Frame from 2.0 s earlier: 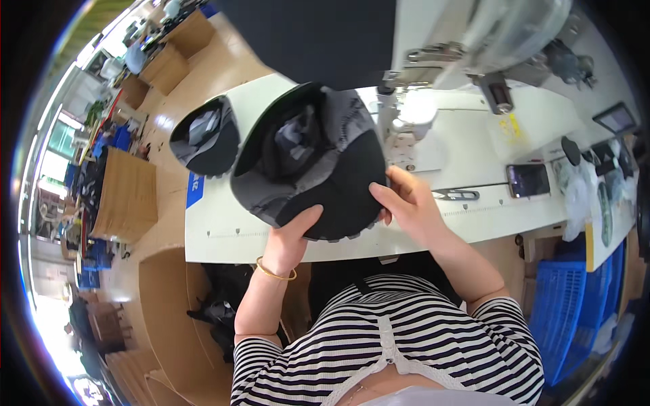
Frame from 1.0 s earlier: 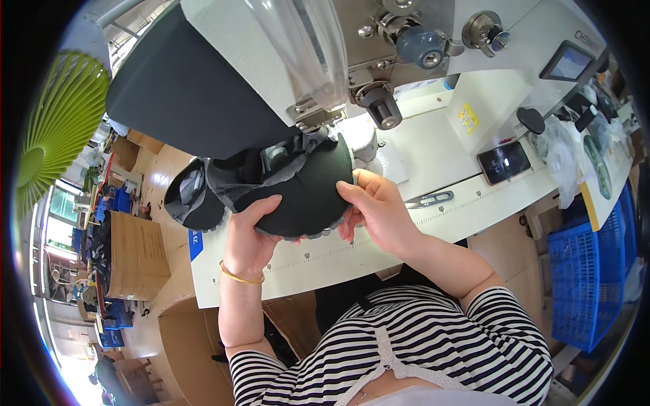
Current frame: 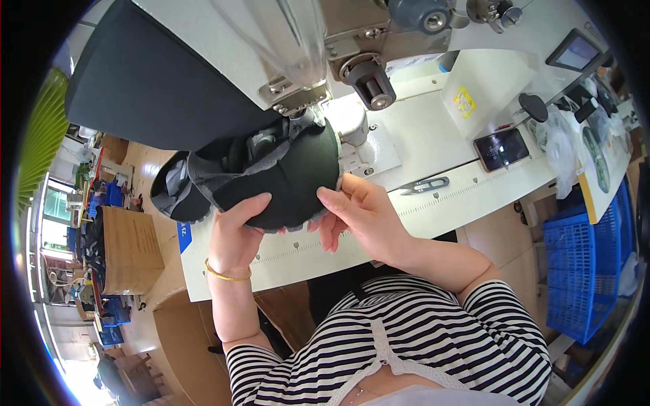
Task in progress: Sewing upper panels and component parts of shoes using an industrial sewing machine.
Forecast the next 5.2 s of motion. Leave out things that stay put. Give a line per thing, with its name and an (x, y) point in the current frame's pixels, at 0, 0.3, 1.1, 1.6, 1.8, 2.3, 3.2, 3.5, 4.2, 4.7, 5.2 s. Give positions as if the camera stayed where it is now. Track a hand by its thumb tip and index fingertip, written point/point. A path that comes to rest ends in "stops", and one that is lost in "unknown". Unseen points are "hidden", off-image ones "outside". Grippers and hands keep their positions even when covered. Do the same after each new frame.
black shoe upper with grey lining: (268, 175) (267, 167) (256, 159) (255, 172) (257, 176) (270, 177) (265, 183) (267, 183) (265, 180) (267, 164) hidden
left hand: (262, 197)/(270, 173) (270, 188)/(273, 158) (283, 164)/(282, 145) (307, 153)/(322, 150) (312, 151)/(339, 150) (186, 176)/(200, 165) (190, 170)/(200, 153) (186, 187)/(202, 171) (185, 179)/(201, 157) (192, 125)/(204, 117) (146, 170)/(137, 179)
right hand: (325, 185)/(319, 200) (329, 167)/(321, 186) (329, 147)/(323, 167) (333, 145)/(327, 164) (337, 144)/(327, 155) (322, 174)/(313, 180) (330, 157)/(325, 176) (338, 153)/(330, 173) (339, 158)/(330, 175) (335, 181)/(318, 171) (330, 219)/(317, 219)

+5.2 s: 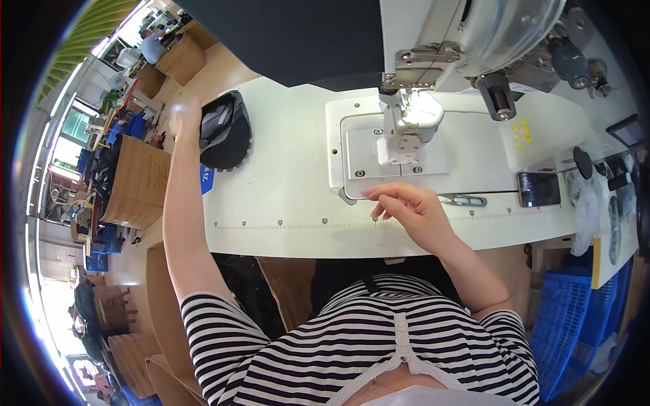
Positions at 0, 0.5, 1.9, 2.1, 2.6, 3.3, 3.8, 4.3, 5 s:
black shoe upper with grey lining: (224, 132) (237, 140) (476, 152) (519, 158) (579, 164) (498, 143) (493, 144) (452, 133) (405, 122)
left hand: (177, 108)/(165, 115) (232, 161)/(234, 155) (318, 173)/(342, 179) (311, 174)/(336, 182) (298, 172)/(320, 174) (303, 167)/(324, 181) (301, 168)/(318, 173) (314, 149)/(337, 156) (325, 143)/(345, 135)
right hand: (375, 207)/(361, 203) (341, 187)/(339, 175) (408, 166)/(394, 180) (403, 166)/(390, 182) (398, 167)/(385, 181) (401, 164)/(383, 177) (401, 161)/(379, 169) (405, 140)/(383, 151) (407, 136)/(390, 156)

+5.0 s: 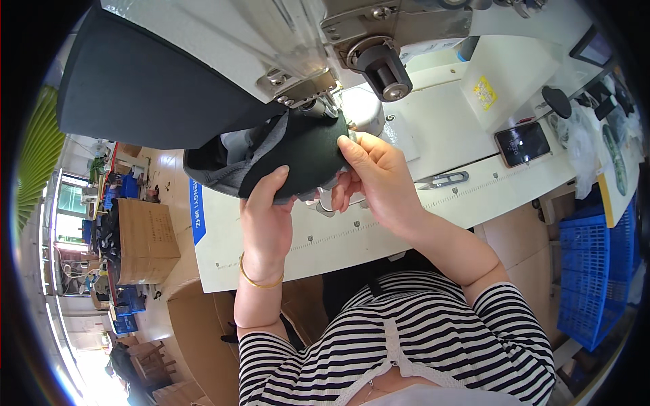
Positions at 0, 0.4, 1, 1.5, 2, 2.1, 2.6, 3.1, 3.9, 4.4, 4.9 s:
black shoe upper with grey lining: (268, 155) (267, 155) (271, 163) (275, 175) (277, 173) (278, 177) (271, 183) (272, 175) (273, 171) hidden hidden
left hand: (274, 170)/(292, 156) (285, 163)/(293, 144) (301, 154)/(321, 146) (340, 144)/(368, 155) (200, 159)/(216, 143) (210, 151)/(230, 136) (193, 162)/(206, 145) (188, 160)/(206, 144) (197, 146)/(202, 130) (196, 90)/(189, 79) (265, 346)/(271, 351)
right hand: (347, 139)/(337, 163) (345, 135)/(334, 159) (345, 134)/(335, 160) (354, 129)/(348, 158) (331, 164)/(328, 180) (332, 166)/(331, 182) (342, 160)/(325, 169) (353, 146)/(335, 161) (351, 157)/(343, 168) (340, 215)/(327, 211) (269, 287)/(270, 283)

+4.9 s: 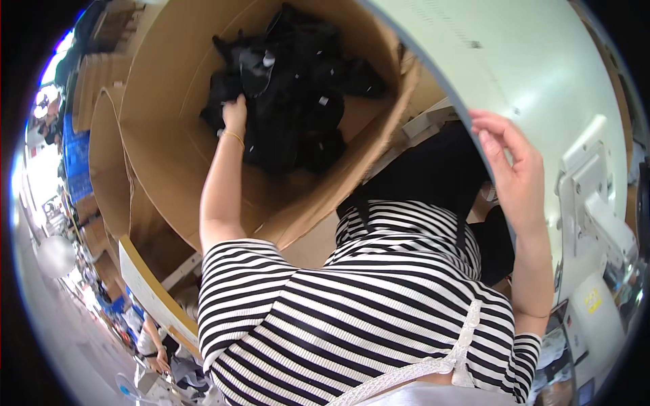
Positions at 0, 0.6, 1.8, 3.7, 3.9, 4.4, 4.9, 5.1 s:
black shoe upper with grey lining: hidden hidden (316, 117) (573, 184) (571, 178) (581, 185) (629, 171) (630, 201)
left hand: (254, 90)/(250, 100) (282, 159)/(271, 150) (302, 126)/(296, 129) (541, 34)/(551, 11) (527, 23)/outside (564, 53)/(558, 25) (604, 232)/(599, 176) (607, 226)/(604, 214)
right hand: (487, 131)/(481, 124) (426, 45)/(422, 49) (416, 42)/(420, 49) (570, 248)/(572, 222) (571, 248)/(577, 217) (584, 249)/(591, 221) (610, 247)/(613, 201) (599, 229)/(623, 200)

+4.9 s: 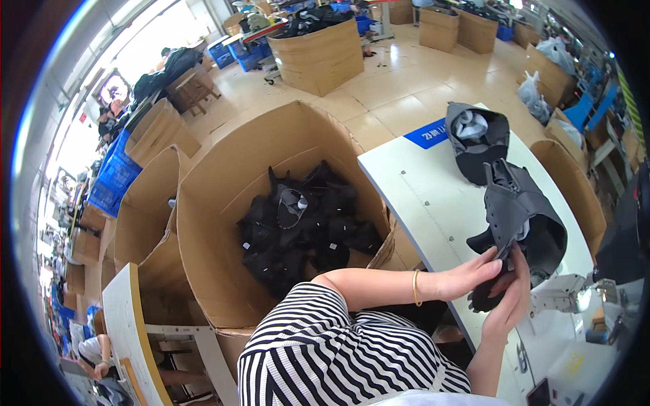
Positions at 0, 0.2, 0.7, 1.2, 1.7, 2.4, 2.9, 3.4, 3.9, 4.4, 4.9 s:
black shoe upper with grey lining: (518, 228) (533, 247) (525, 267) (533, 243) (557, 260) (562, 263) (562, 259) (567, 251) (566, 250) (551, 258) (544, 260)
left hand: (498, 269)/(510, 251) (514, 272)/(522, 272) (509, 268)/(516, 275) (509, 263)/(518, 256) (544, 267)/(553, 261) (551, 268)/(561, 256) (550, 266)/(562, 249) (561, 271)/(571, 250) (568, 283)/(573, 273) (557, 316)/(557, 311) (552, 193)/(556, 209)
right hand: (514, 278)/(513, 254) (505, 275)/(524, 250) (481, 328)/(492, 307) (534, 302)/(525, 301) (557, 308)/(547, 306) (559, 310)/(548, 305) (559, 309)/(548, 305) (570, 300)/(559, 297) (570, 301)/(561, 296) (572, 307)/(561, 306) (555, 302)/(550, 287)

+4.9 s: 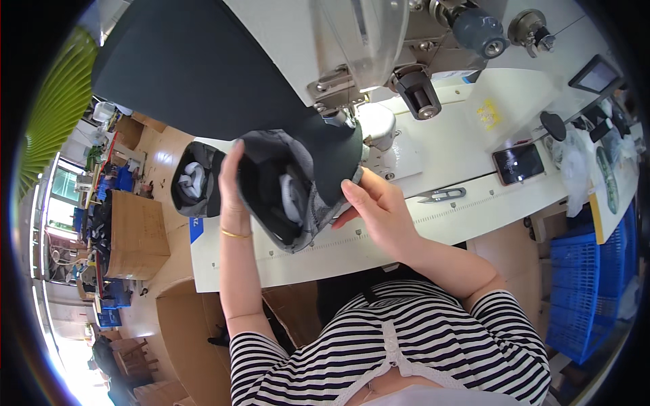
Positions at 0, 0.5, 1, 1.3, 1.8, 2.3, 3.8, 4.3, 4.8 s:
black shoe upper with grey lining: (297, 181) (287, 184) (292, 187) (291, 178) (287, 176) (295, 168) hidden hidden hidden
black shoe upper with grey lining: (198, 181) (198, 181) (198, 181) (198, 181) (198, 181) (198, 181) (277, 200) (295, 175) (300, 170)
left hand: (237, 143)/(260, 137) (205, 148)/(229, 133) (194, 173)/(227, 156) (196, 159)/(228, 168) (197, 153)/(227, 145) (223, 127)/(229, 115) (286, 233)/(303, 223) (291, 199)/(297, 179) (300, 198)/(309, 177)
right hand: (347, 183)/(329, 183) (353, 171)/(332, 174) (366, 163)/(359, 178) (364, 154)/(346, 164) (365, 162)/(365, 184) (358, 165)/(351, 181) (330, 184)/(325, 181) (360, 176)/(352, 188) (356, 177)/(348, 189)

